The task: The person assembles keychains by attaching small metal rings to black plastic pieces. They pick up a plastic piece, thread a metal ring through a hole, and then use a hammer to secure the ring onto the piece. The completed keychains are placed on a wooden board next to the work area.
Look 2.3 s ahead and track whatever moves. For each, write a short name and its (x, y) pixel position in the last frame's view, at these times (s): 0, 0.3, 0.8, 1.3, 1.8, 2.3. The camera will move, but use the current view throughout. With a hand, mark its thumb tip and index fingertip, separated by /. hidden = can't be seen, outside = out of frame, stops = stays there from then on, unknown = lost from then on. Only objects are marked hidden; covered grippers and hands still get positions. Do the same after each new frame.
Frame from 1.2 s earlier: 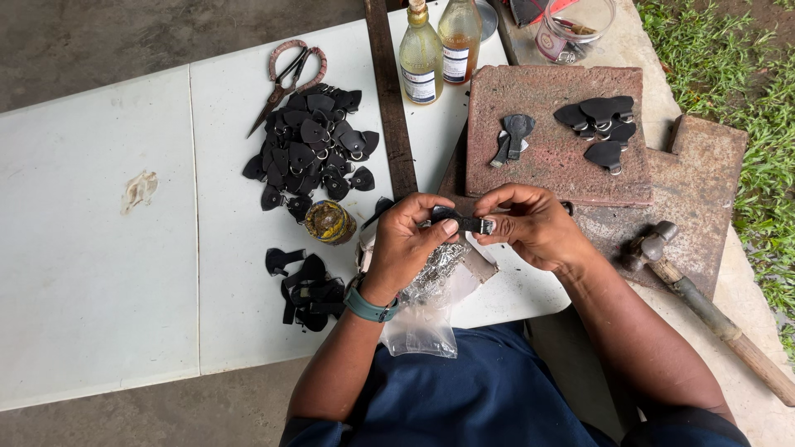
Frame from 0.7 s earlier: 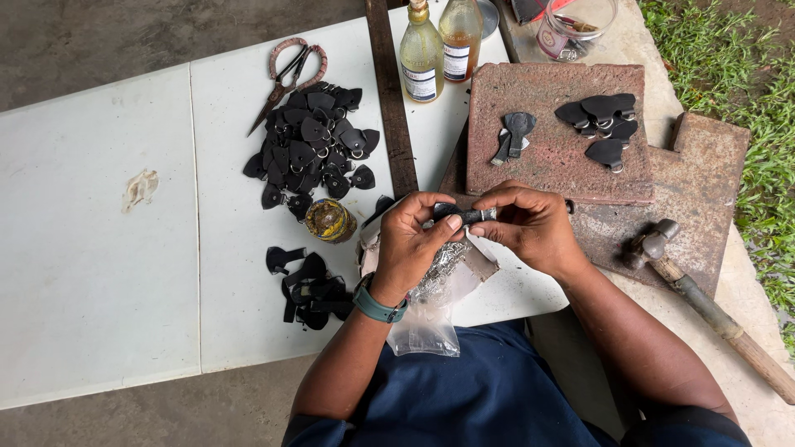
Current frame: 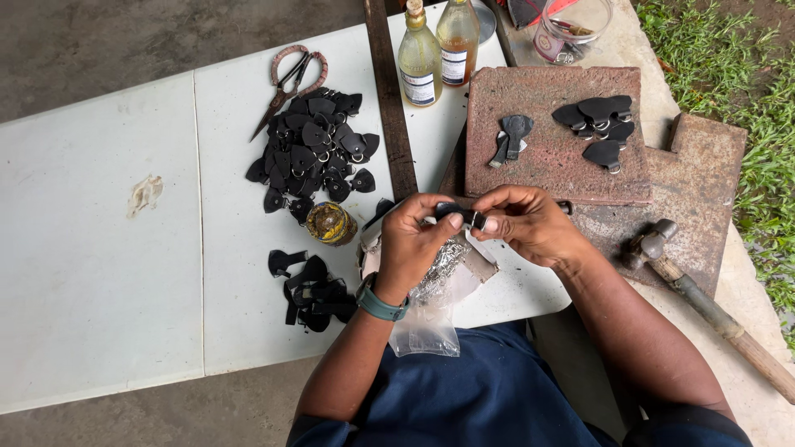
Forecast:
left hand: (459, 219)/(454, 206) (455, 219)/(462, 212) (453, 218)/(462, 215) (455, 221)/(464, 217) (451, 219)/(443, 193) (452, 222)/(427, 199)
right hand: (488, 224)/(478, 209) (477, 232)/(475, 205) (473, 236)/(478, 209) (472, 238)/(479, 214) (475, 228)/(478, 196) (486, 237)/(499, 208)

